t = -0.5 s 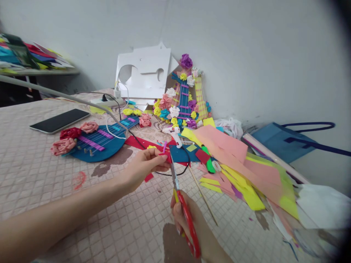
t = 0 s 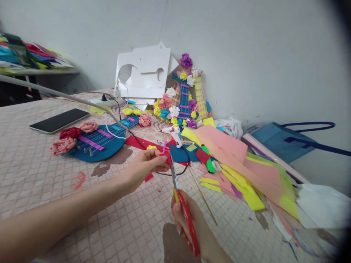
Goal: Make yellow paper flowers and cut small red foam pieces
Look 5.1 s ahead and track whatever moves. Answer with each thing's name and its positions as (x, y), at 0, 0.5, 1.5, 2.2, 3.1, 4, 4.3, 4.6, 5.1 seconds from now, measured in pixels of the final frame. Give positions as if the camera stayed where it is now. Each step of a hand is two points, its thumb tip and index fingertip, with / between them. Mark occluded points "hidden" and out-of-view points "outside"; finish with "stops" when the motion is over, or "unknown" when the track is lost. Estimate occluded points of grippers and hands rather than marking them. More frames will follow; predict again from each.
red and yellow handled scissors: (178, 191) (193, 182) (213, 184) stops
small red foam piece: (167, 156) (167, 159) (178, 193) (177, 197) (180, 196) (177, 192) stops
left hand: (169, 158)/(163, 162) (168, 159)/(163, 162) (181, 195)/(174, 197) (180, 194)/(176, 191) (179, 199)/(178, 199) (180, 194)/(176, 188) (180, 192)/(174, 186) (180, 193)/(175, 187) (182, 197)/(176, 195)
right hand: (174, 199)/(175, 209) (187, 187)/(195, 191) (182, 195)/(178, 194) (180, 193)/(181, 199) (180, 193)/(180, 198) (177, 196)/(179, 199) (178, 196)/(179, 200) (180, 191)/(179, 196) (182, 189)/(182, 195)

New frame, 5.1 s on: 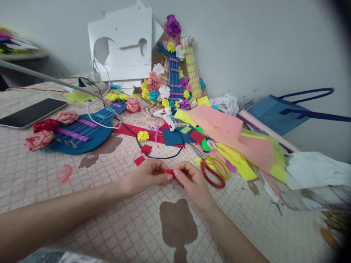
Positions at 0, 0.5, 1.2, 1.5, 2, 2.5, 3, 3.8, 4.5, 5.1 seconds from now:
red and yellow handled scissors: (206, 162) (206, 162) (206, 162) (206, 162) (206, 162) (206, 162) (206, 162) (205, 161) (196, 154) (192, 157)
small red foam piece: (170, 172) (174, 176) (170, 171) (171, 173) (170, 172) (176, 168) (171, 168) (169, 148) (172, 157) (174, 160)
left hand: (175, 177)/(169, 176) (175, 171)/(173, 179) (176, 177)/(172, 181) (172, 170)/(167, 175) (172, 169)/(168, 171) (165, 161)/(164, 158) (173, 165)/(167, 168) (172, 146)/(166, 150) (175, 154)/(169, 160) (179, 164)/(171, 167)
right hand: (175, 170)/(176, 176) (175, 170)/(178, 176) (174, 169)/(176, 177) (173, 171)/(174, 177) (171, 174)/(175, 179) (180, 165)/(183, 171) (177, 162)/(177, 169) (208, 167)/(215, 166) (183, 160)/(186, 161) (178, 162)/(182, 163)

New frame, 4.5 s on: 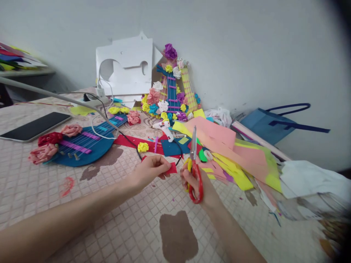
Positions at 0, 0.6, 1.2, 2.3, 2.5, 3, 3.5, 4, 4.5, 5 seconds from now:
red and yellow handled scissors: (193, 164) (190, 167) (191, 166) (191, 173) (187, 175) (192, 173) (191, 172) (191, 171) (193, 170) (187, 176)
small red foam piece: (172, 168) (173, 171) (172, 173) (169, 165) (166, 158) (169, 162) (173, 184) (171, 181) (173, 173) (164, 155)
left hand: (174, 165)/(169, 171) (177, 174)/(170, 177) (176, 172)/(170, 175) (173, 163)/(167, 168) (169, 157)/(164, 161) (172, 161)/(165, 165) (176, 185)/(170, 185) (176, 177)/(169, 180) (176, 174)/(170, 178) (166, 153)/(160, 158)
right hand: (182, 171)/(185, 171) (177, 173)/(181, 173) (178, 172)/(182, 173) (184, 176)/(180, 178) (181, 181)/(177, 182) (189, 172)/(182, 180) (177, 182)/(183, 178) (177, 181)/(182, 177) (179, 177)/(183, 176) (180, 179)/(176, 184)

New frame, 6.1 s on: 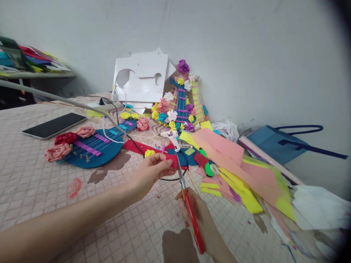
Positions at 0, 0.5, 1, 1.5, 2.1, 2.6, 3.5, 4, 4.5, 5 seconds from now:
right hand: (175, 199)/(179, 204) (176, 199)/(181, 206) (176, 200)/(184, 206) (178, 201)/(186, 208) (181, 201)/(187, 210) (182, 202)/(188, 211) unknown

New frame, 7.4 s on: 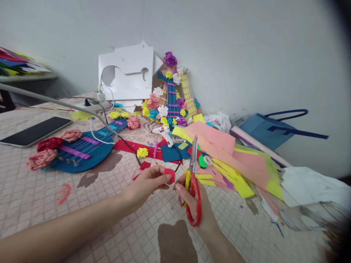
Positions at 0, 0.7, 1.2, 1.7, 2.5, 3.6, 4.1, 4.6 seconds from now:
red and yellow handled scissors: (192, 176) (177, 187) (176, 185) (176, 185) (187, 179) (194, 177) (193, 179) (180, 186)
small red foam piece: (169, 175) (161, 158) (160, 157) (159, 156) (166, 168) (172, 187) (172, 177) (163, 157)
left hand: (174, 177)/(169, 180) (163, 158)/(160, 160) (162, 157)/(159, 158) (162, 157)/(159, 159) (169, 168)/(164, 172) (176, 184)/(169, 186) (174, 176)/(169, 180) (163, 156)/(159, 159)
right hand: (177, 183)/(180, 185) (168, 196)/(174, 199) (166, 195)/(174, 198) (167, 195)/(174, 198) (174, 187)/(178, 190) (180, 186)/(181, 183) (181, 185)/(180, 185) (173, 192)/(174, 198)

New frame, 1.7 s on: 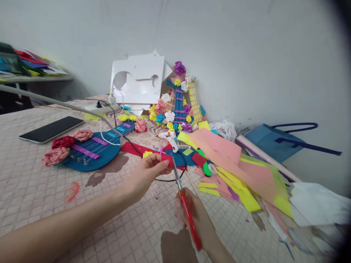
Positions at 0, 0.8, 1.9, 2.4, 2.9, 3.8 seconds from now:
red and yellow handled scissors: (182, 192) (193, 187) (201, 185) (199, 187) (185, 193) hidden
small red foam piece: (167, 161) (173, 174) (178, 194) (178, 184) (171, 163) (169, 164)
left hand: (170, 162)/(167, 164) (176, 174)/(171, 177) (183, 191)/(175, 192) (181, 182)/(175, 186) (171, 162)/(167, 164) (170, 162)/(166, 164)
right hand: (172, 201)/(178, 206) (181, 193)/(183, 197) (186, 193)/(186, 190) (187, 193)/(185, 192) (179, 198)/(179, 205) unknown

